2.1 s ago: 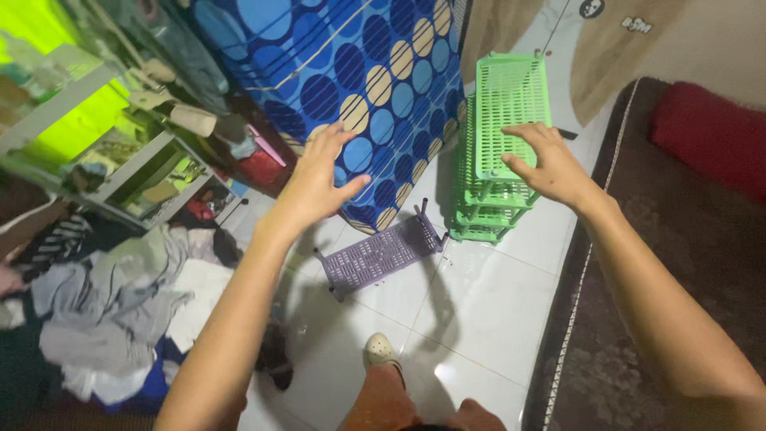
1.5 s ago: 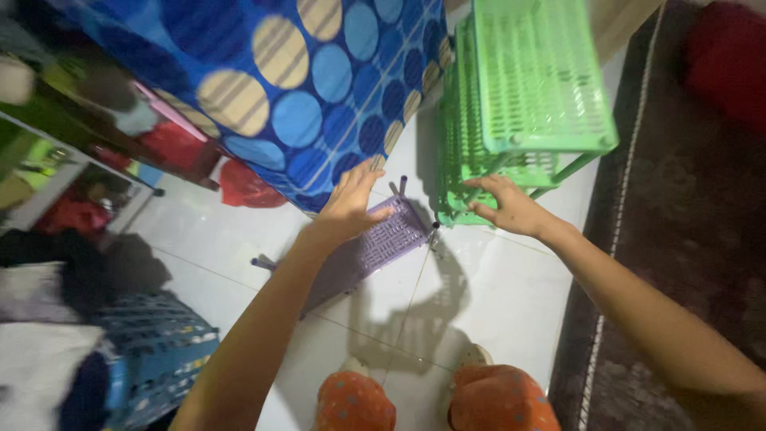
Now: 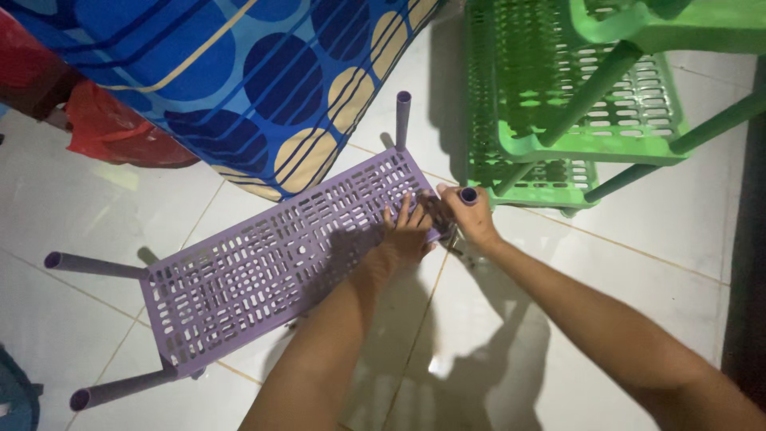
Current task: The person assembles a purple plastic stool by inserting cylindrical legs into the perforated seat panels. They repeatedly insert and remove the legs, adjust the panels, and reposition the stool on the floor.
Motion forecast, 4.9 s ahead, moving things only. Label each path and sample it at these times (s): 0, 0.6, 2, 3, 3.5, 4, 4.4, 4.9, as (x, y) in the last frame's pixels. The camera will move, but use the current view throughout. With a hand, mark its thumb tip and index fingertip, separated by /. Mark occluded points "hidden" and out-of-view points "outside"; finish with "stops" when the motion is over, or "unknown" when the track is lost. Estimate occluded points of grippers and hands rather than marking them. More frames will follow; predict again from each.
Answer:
right hand: (440, 188)/(445, 210) (447, 198)/(450, 210) (442, 208)/(466, 221) (438, 208)/(452, 222) (446, 194)/(448, 218) (446, 197)/(449, 205) (440, 202)/(445, 222) (444, 204)/(449, 210)

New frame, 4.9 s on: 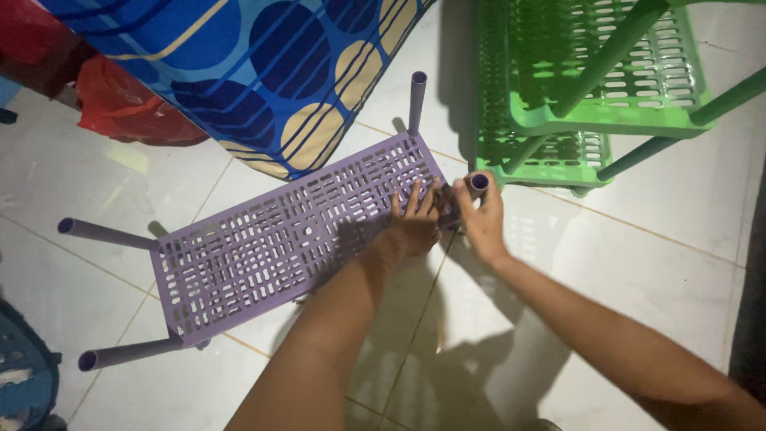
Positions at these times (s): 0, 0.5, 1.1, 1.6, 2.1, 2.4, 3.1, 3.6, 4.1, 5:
purple plastic tube leg: (470, 199) (463, 197) (468, 201) (468, 200) (472, 203) (469, 196) (475, 167) (467, 116) outside hidden
left hand: (439, 230)/(441, 192) (437, 232)/(441, 198) (436, 233)/(445, 196) (438, 233)/(444, 201) (434, 235)/(446, 198) (439, 237)/(445, 201) (462, 228)/(451, 178) (457, 168)/(463, 158) (484, 10)/outside unknown
right hand: (454, 183)/(459, 189) (442, 195)/(460, 210) (452, 176)/(456, 195) (487, 151)/(468, 192) (448, 181)/(456, 205) (445, 183)/(462, 204) (454, 134)/(467, 156) (460, 113)/(462, 98) outside unknown

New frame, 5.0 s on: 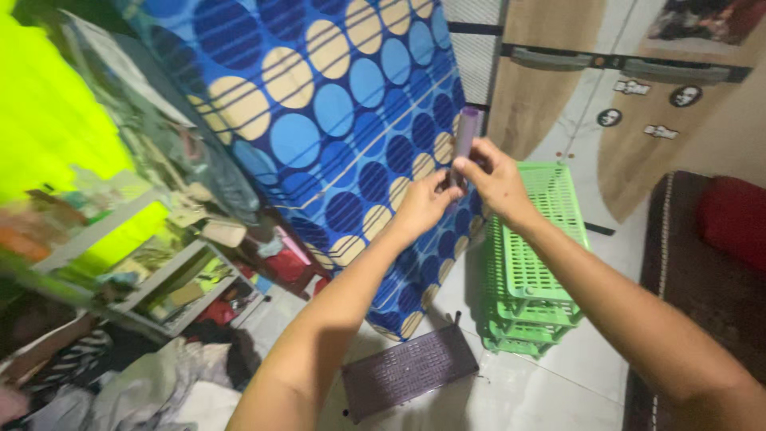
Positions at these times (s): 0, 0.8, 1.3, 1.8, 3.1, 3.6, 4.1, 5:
purple plastic tube leg: (463, 148) (408, 99) (166, 194) hidden hidden hidden hidden outside
left hand: (458, 192)/(458, 183) (414, 163)/(405, 157) (237, 250)/(221, 238) outside unknown
right hand: (459, 163)/(454, 147) (411, 124)/(385, 96) (180, 228)/(132, 190) unknown

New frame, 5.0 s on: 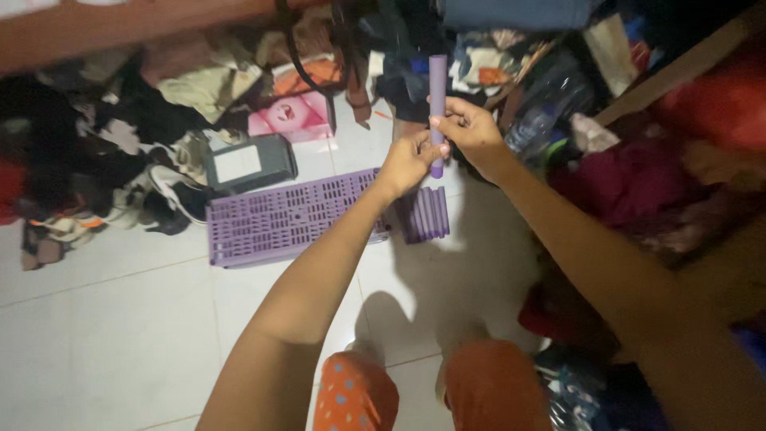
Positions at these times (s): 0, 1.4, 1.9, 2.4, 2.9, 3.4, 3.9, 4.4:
purple plastic tube leg: (437, 116) (433, 200) (430, 202) (434, 203) (434, 203) hidden hidden hidden
left hand: (444, 149)/(443, 148) (427, 222)/(429, 206) (429, 218)/(434, 204) (430, 218)/(432, 202) (438, 221)/(432, 199) (386, 213)/(378, 180) (353, 147)/(336, 81) (271, 78)/outside
right hand: (434, 121)/(428, 105) (432, 196)/(435, 192) (433, 198)/(435, 193) (440, 197)/(441, 191) (444, 200)/(448, 190) (423, 199)/(432, 173) (443, 124)/(477, 69) (442, 11)/outside

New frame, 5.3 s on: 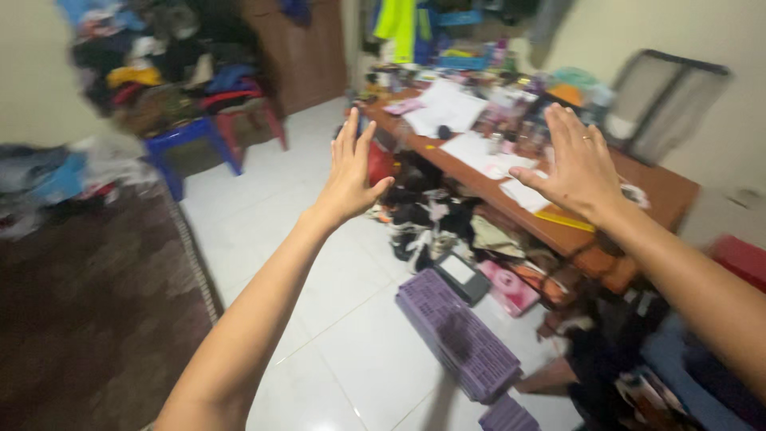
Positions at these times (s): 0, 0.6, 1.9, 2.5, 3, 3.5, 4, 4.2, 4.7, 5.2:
left hand: (391, 183)/(371, 122) (36, 291)/outside unknown
right hand: (514, 174)/(552, 109) (211, 205)/(211, 127) unknown

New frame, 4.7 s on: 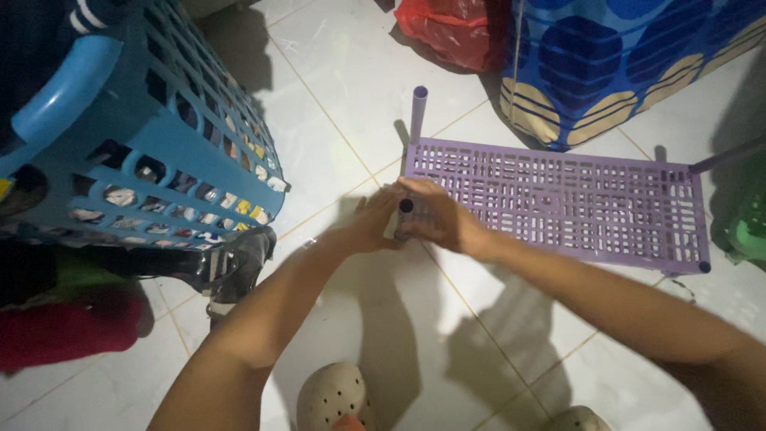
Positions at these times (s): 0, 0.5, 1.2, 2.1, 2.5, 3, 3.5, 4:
left hand: (402, 247)/(401, 190) (413, 228)/(411, 195) (414, 233)/(421, 198) (417, 236)/(416, 196) (419, 237)/(411, 190) (418, 226)/(422, 185) (415, 235)/(416, 210) (413, 223)/(412, 185)
right hand: (406, 228)/(405, 178) (387, 206)/(391, 207) (388, 216)/(396, 208) (406, 214)/(403, 203) (403, 185)/(402, 222) (398, 208)/(398, 199) (385, 187)/(399, 214) (381, 203)/(386, 198)

